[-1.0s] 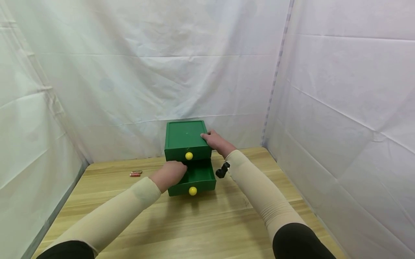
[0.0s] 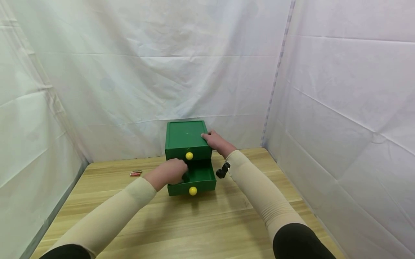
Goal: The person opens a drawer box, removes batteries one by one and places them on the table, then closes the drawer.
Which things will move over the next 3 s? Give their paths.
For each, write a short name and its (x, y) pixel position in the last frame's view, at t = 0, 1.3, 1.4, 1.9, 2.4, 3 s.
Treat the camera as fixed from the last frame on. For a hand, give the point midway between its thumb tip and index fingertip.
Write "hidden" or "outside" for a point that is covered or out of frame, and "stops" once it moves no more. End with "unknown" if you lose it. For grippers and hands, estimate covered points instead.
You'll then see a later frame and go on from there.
black and orange battery: hidden (173, 163) (171, 162) (158, 154) (144, 149) (131, 147)
left hand: (181, 179) (175, 169) (172, 167) (161, 160) (147, 155) (135, 150)

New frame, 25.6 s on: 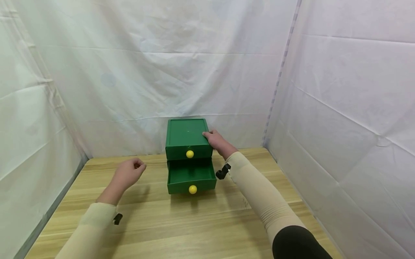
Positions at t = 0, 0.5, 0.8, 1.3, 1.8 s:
left hand: (144, 167) (159, 171) (164, 174) (173, 180) (181, 192)

